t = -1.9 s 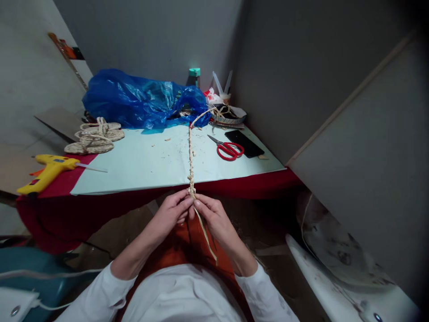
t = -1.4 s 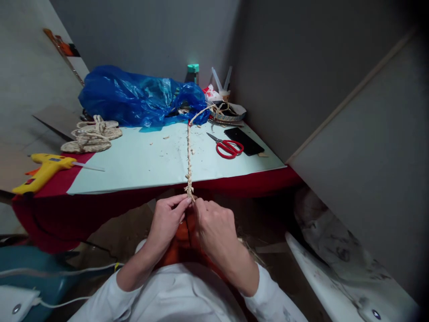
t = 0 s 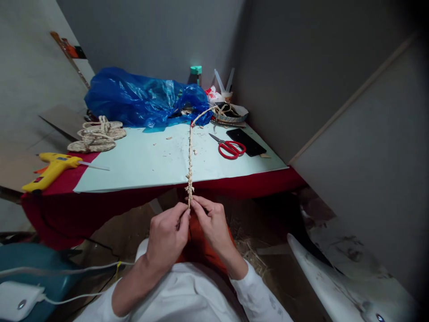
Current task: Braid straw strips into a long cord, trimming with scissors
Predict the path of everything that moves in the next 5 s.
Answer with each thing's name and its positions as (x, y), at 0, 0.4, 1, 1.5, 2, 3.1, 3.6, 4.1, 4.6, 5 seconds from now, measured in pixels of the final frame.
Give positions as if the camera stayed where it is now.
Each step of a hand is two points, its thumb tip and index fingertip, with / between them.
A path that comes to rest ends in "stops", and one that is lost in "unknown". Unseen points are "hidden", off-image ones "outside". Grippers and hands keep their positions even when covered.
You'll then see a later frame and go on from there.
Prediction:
braided straw cord: (190, 163) (192, 161) (194, 157) (190, 154) (189, 153) (189, 153) (188, 154) (189, 154) (189, 153) (192, 148)
red-handled scissors: (228, 147) (228, 147) (228, 147) (218, 141) (221, 147) (203, 207) (197, 199) (201, 204) (214, 179) (205, 172)
left hand: (189, 211)/(193, 214) (186, 203)/(189, 201) (196, 200)/(199, 197) (192, 196)/(194, 193) (190, 193)/(187, 186) (194, 192)/(194, 195) (194, 194)/(195, 193) (195, 194)/(196, 194) (185, 200)/(193, 194) (189, 200)/(197, 195)
right hand: (193, 202)/(183, 202) (195, 201)/(187, 207) (198, 209)/(194, 209) (223, 146)/(221, 148) (227, 151)/(228, 151) (197, 221)/(200, 201) (198, 212)/(195, 198) (197, 210)/(195, 204) (201, 187)/(206, 176) (193, 180)/(198, 173)

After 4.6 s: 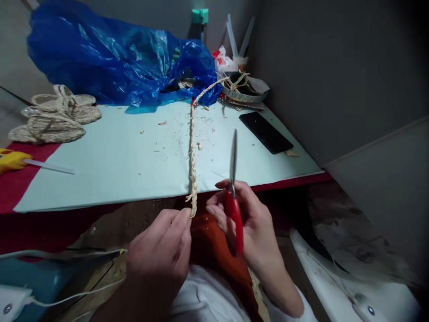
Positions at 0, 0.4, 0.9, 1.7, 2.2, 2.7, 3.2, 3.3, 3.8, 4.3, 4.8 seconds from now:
braided straw cord: (192, 152) (198, 145) (201, 146) (207, 144) (208, 145) (207, 143) (207, 145) (207, 146) (194, 152) (188, 152) (186, 153)
red-handled scissors: (233, 199) (218, 187) (227, 187) (243, 214) (248, 212) (238, 204) (239, 209) (246, 211) (256, 162) (242, 142) (236, 138)
left hand: (187, 225)/(199, 215) (194, 227)/(204, 216) (199, 221)/(206, 219) (209, 227)/(218, 210) (208, 226)/(216, 209) (209, 225)/(217, 209) (208, 226)/(214, 209) (208, 227)/(215, 212) (192, 219)/(192, 220) (189, 220)/(188, 224) (189, 220)/(192, 221)
right hand: (212, 209)/(219, 191) (200, 200)/(207, 186) (209, 194)/(212, 186) (243, 224)/(244, 206) (251, 221)/(245, 201) (244, 209)/(237, 194) (247, 212)/(240, 199) (250, 213)/(245, 199) (261, 179)/(262, 164) (241, 146)/(243, 142) (234, 170)/(222, 164)

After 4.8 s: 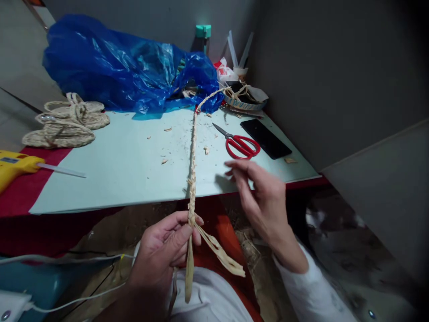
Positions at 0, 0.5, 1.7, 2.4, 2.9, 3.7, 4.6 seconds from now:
braided straw cord: (193, 159) (196, 164) (205, 162) (206, 162) stops
left hand: (197, 222)/(199, 223) (201, 227)/(197, 219) (214, 226)/(209, 227) (210, 231)/(210, 222) (204, 235)/(205, 241) (214, 230)/(218, 222) (214, 234)/(215, 224)
right hand: (238, 175)/(226, 169) (202, 227)/(196, 217) (222, 238)/(218, 242) (220, 236)/(207, 226) (209, 230)/(196, 228) (217, 236)/(205, 243) (212, 256)/(203, 256)

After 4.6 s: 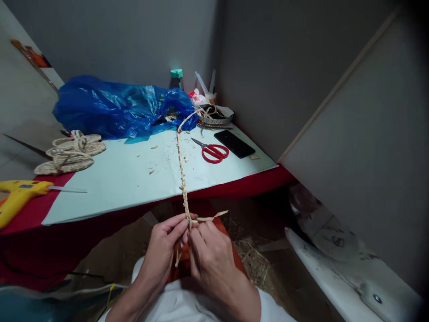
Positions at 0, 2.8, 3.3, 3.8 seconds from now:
braided straw cord: (182, 168) (190, 154) (178, 130) (165, 122)
small red pin: (179, 131) (178, 123) (181, 111) (175, 110)
right hand: (194, 239)/(187, 241) (183, 129)/(182, 132) (181, 116)/(180, 116) (174, 110)/(176, 113)

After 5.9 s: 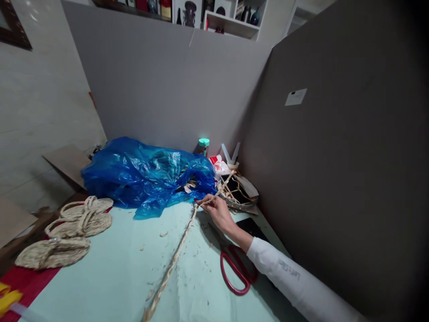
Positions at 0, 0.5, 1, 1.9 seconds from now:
braided straw cord: (181, 243) (173, 231) (162, 180) (177, 185)
small red pin: (198, 204) (190, 204) (196, 188) (196, 196)
right hand: (201, 204)/(200, 206) (194, 205)/(192, 205) (191, 189)/(191, 185) (198, 196)/(197, 195)

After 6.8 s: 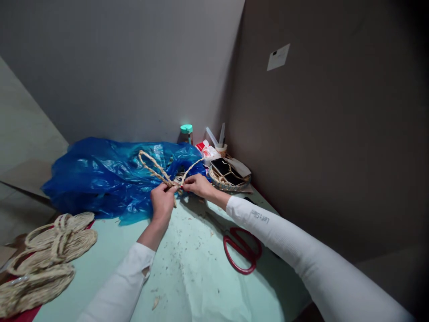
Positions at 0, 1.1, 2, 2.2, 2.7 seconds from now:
braided straw cord: (158, 168) (155, 168) (168, 165) (169, 167) (161, 167)
right hand: (184, 187)/(184, 190) (185, 184)/(187, 180) (193, 183)/(197, 187) (191, 185)/(195, 189) (188, 175)/(191, 179)

